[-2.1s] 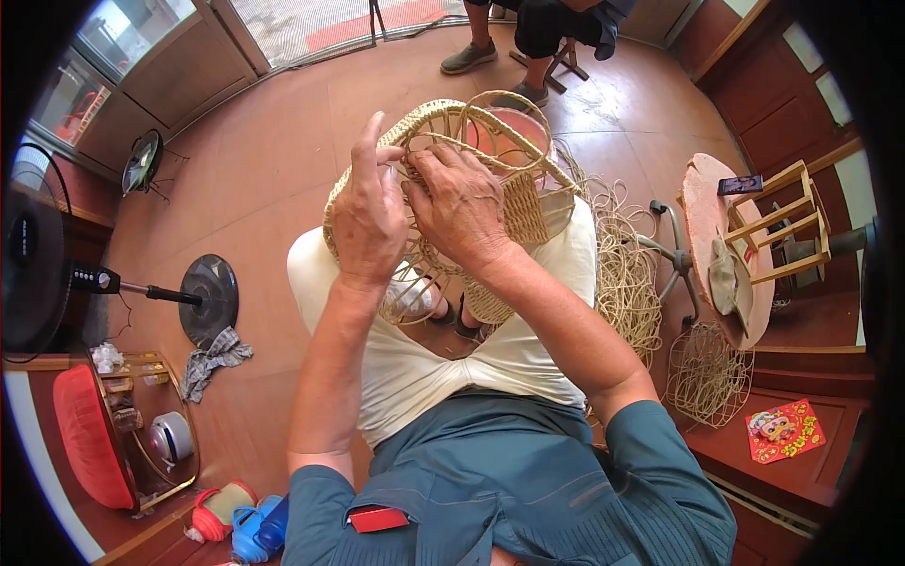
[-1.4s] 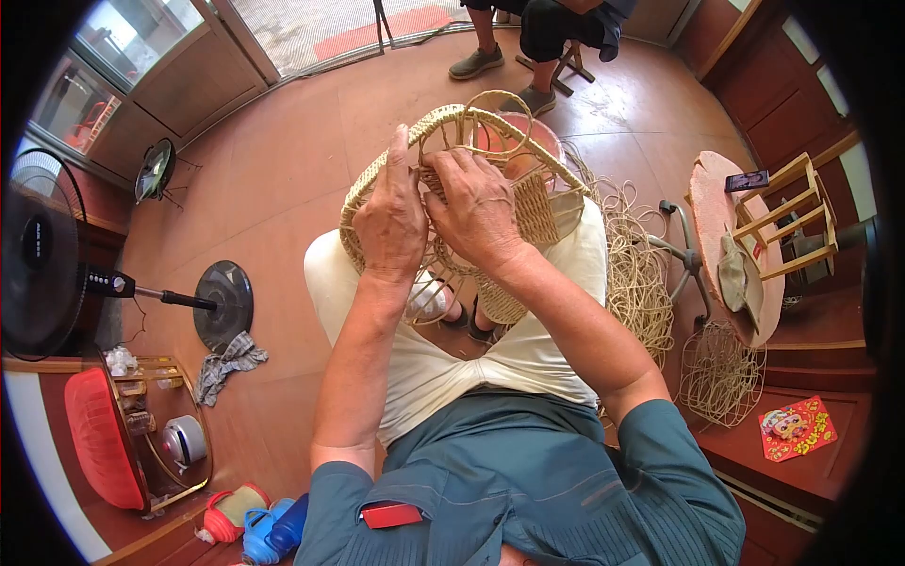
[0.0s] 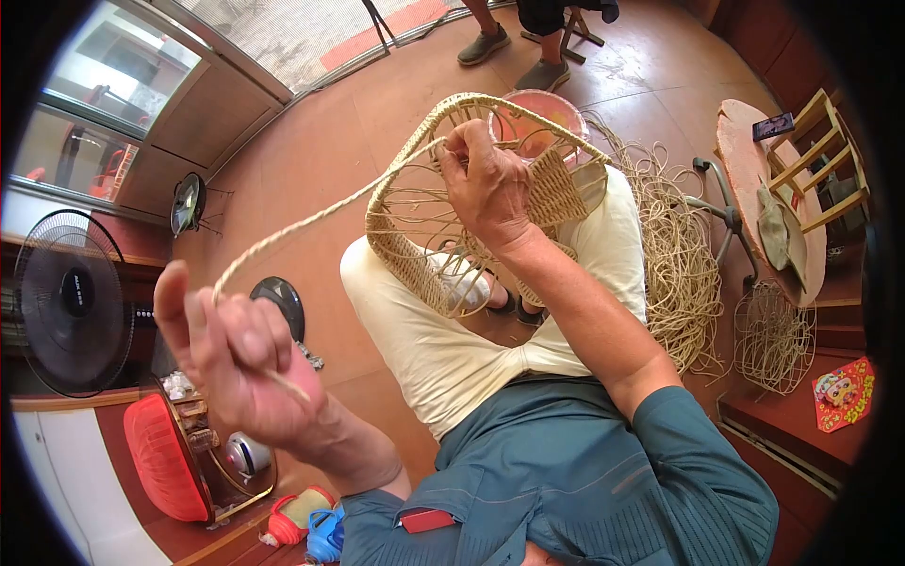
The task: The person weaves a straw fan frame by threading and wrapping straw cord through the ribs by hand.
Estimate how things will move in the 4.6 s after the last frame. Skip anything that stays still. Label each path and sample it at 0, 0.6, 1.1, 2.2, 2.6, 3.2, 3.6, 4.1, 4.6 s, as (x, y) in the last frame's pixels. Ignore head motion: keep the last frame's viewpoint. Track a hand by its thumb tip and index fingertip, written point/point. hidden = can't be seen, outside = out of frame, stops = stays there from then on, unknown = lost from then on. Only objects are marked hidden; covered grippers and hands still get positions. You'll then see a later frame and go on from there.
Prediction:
straw cord strand: (318, 216) (434, 175) (456, 188) (542, 241) (524, 151) (462, 101) (476, 101) (519, 126) (532, 100)
left hand: (191, 319)/(169, 257) (376, 216)/(389, 189) (421, 185)/(393, 134) (569, 344)/(593, 292) (452, 160)/(443, 157) (466, 150)/(463, 150) (464, 156)/(465, 146) (476, 156)/(470, 148) (506, 131)/(498, 138)
right hand: (442, 153)/(455, 146) (436, 173)/(445, 162) (430, 169)/(438, 144) (455, 167)/(460, 161) (488, 151)/(498, 149) (484, 151)/(463, 95) (477, 139)/(464, 82) (528, 130)/(531, 114) (562, 105)/(557, 86)

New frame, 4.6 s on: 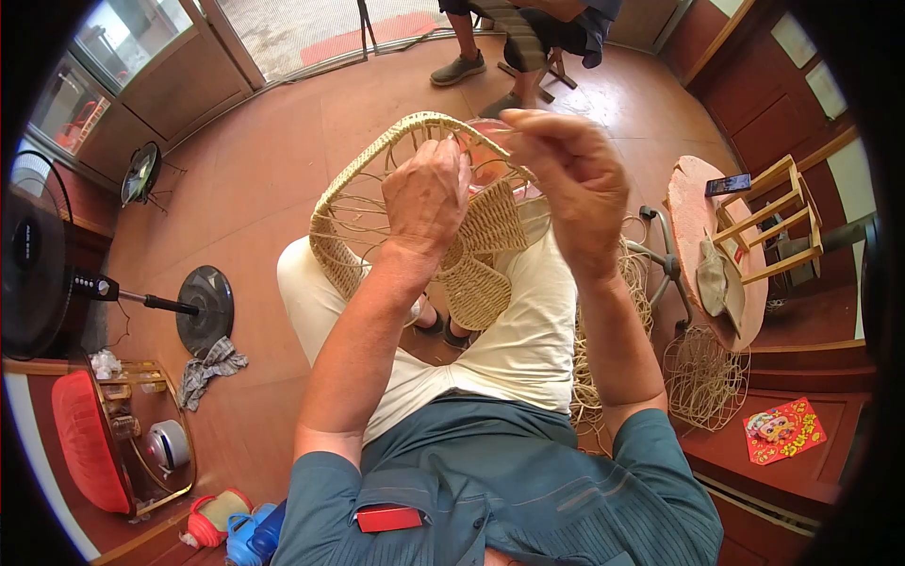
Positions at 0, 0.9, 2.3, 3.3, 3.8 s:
straw cord strand: (495, 132) (477, 161) (502, 105) (435, 159) (499, 180)
left hand: (463, 156)/(454, 162) (465, 179)/(462, 168) (460, 153)/(451, 159) (479, 174)/(473, 162) (441, 168)/(445, 173)
right hand: (522, 140)/(522, 122) (487, 162)/(499, 148) (527, 184)/(531, 168) (511, 169)/(519, 156) (511, 179)/(511, 157)

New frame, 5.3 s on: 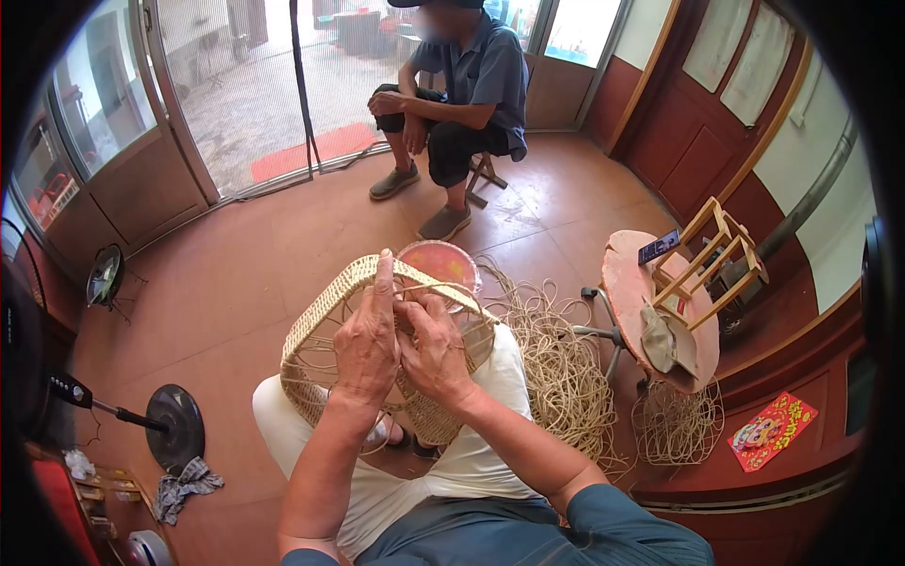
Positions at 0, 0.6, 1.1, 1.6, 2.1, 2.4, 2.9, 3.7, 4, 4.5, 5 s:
straw cord strand: (431, 289) (389, 308) (303, 331) (361, 282) (340, 326) (340, 327) (340, 329) (364, 334) (340, 309) (344, 308) (349, 329)
left hand: (395, 312)/(381, 251) (388, 320)/(380, 311) (283, 319)/(284, 293) (352, 252)/(362, 242) (328, 333)/(313, 292) (334, 349)/(311, 296) (325, 329)/(323, 311) (377, 356)/(367, 361) (324, 304)/(321, 330) (319, 311)/(329, 318) (339, 336)/(321, 297)
right hand: (398, 330)/(396, 305) (399, 334)/(396, 306) (384, 343)/(367, 314) (368, 341)/(357, 314) (356, 334)/(353, 318) (357, 339)/(355, 324) (358, 332)/(356, 315) (349, 331)/(356, 319) (354, 317)/(365, 314) (353, 319)/(354, 317) (359, 332)/(353, 320)

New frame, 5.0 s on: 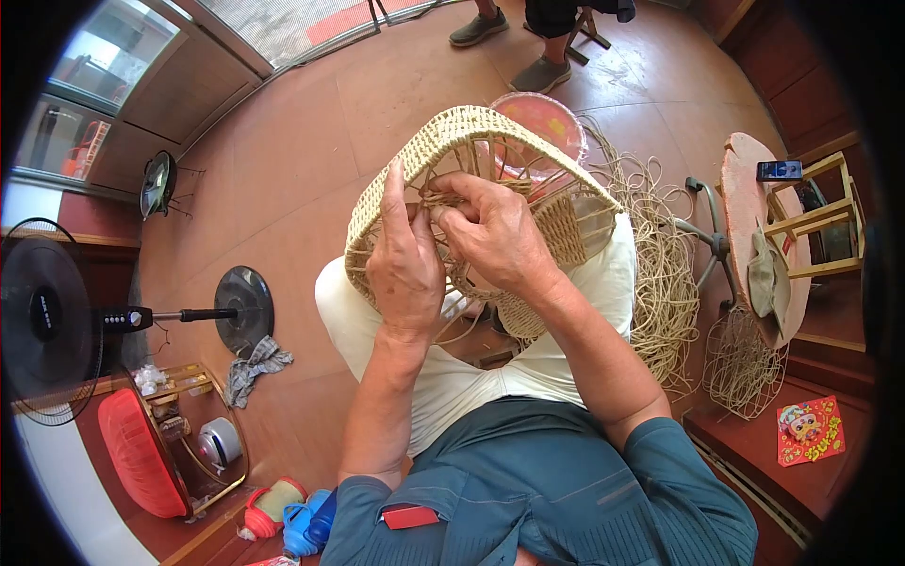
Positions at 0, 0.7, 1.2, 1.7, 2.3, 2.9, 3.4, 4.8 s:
woven straw frame: (481, 224) (479, 224) (478, 228) (477, 227) (477, 228) (477, 229) (485, 225) (502, 225)
straw cord strand: (431, 205) (472, 202) (505, 200) (464, 144) (473, 172) (524, 185) (541, 175) (533, 187)
left hand: (418, 214)/(391, 165) (468, 253)/(478, 221) (446, 201)/(439, 188) (460, 177)/(453, 184) (472, 196)/(470, 180) (479, 198)/(467, 180) (492, 193)/(498, 175) (525, 188)/(520, 181)
right hand: (445, 211)/(436, 193) (444, 237)/(440, 201) (478, 198)/(489, 189) (493, 167)/(494, 149) (487, 172)/(473, 112) (518, 190)/(539, 168) (543, 178)/(564, 172) (546, 187)/(532, 172)

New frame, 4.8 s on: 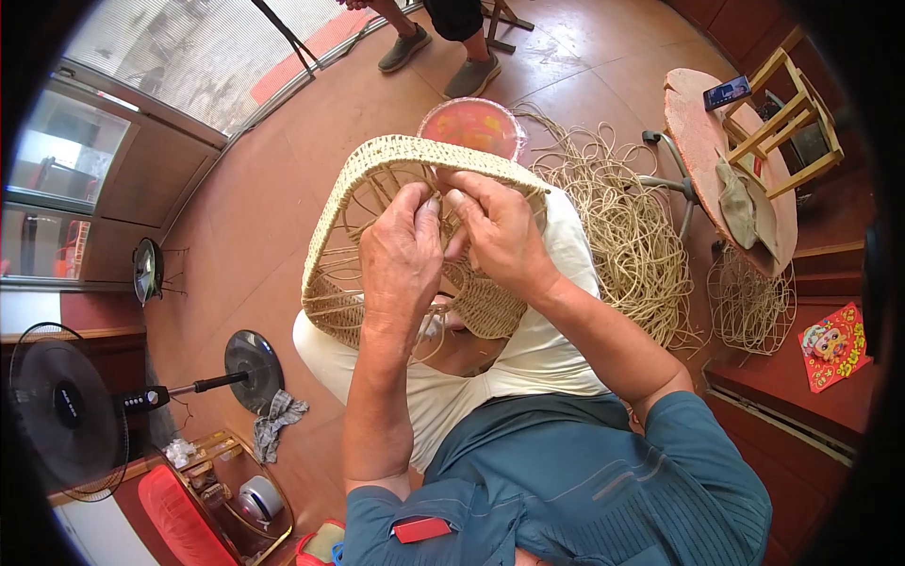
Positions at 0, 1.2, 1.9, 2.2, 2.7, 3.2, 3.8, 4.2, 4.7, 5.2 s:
woven straw frame: (421, 243) (418, 241) (432, 243) (442, 243) (428, 240) (411, 242) (407, 240) (402, 241) stops
straw cord strand: (441, 198) (450, 188) hidden hidden hidden (423, 192) stops
left hand: (430, 203)/(428, 197) (441, 201)/(437, 188) (437, 208)/(435, 190) (443, 202)/(433, 191) (424, 202)/(419, 191) (418, 209)/(416, 207) (419, 211)/(409, 214) (421, 237)/(412, 205) (431, 247)/(419, 202) (429, 245)/(412, 200)
right hand: (452, 195)/(440, 184) (465, 181)/(463, 183) (450, 205)/(452, 199) (445, 208)/(449, 199) (445, 183)/(434, 167) (436, 190)/(428, 178) stops

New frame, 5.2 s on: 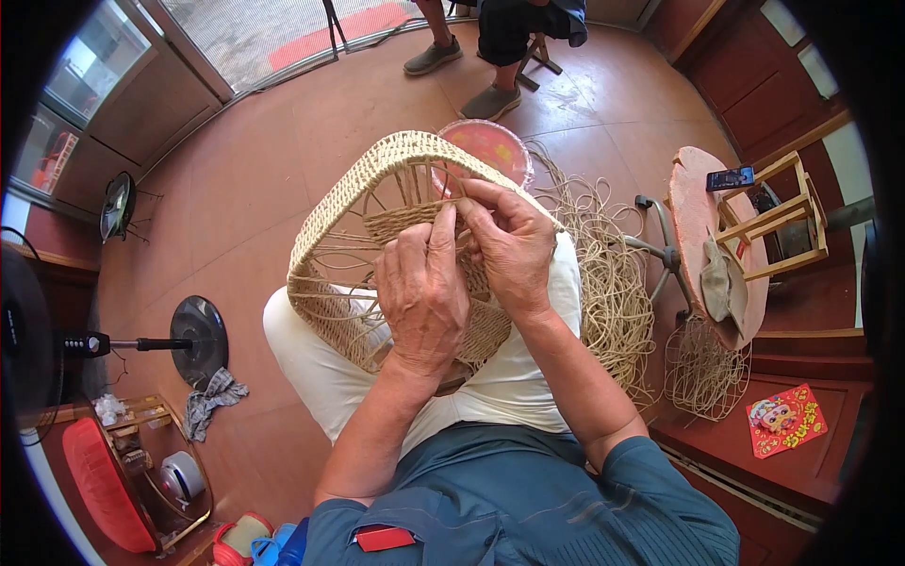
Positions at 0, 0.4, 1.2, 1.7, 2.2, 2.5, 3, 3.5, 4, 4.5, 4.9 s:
woven straw frame: (417, 246) (417, 246) (416, 247) (416, 249) (416, 249) (416, 250) (415, 251) (419, 252) (422, 252) (425, 260) (416, 274)
left hand: (445, 254)/(444, 204) (448, 260)/(446, 204) (428, 264)/(443, 211) (428, 264)/(442, 209) (432, 264)/(440, 208) (437, 256)/(439, 204) (423, 240)/(425, 197) (435, 226)/(442, 195) (342, 242)/(343, 224) (282, 278)/(277, 261) (316, 333)/(295, 309)
right hand: (463, 202)/(460, 186) (460, 203)/(459, 184) (460, 203)/(458, 186) (460, 203)/(459, 185) (459, 206)/(459, 187) (461, 204)/(462, 186) (461, 206)/(461, 189) (462, 203)/(459, 188) (458, 196)/(452, 198) (473, 193)/(460, 193) (491, 189)/(480, 156)

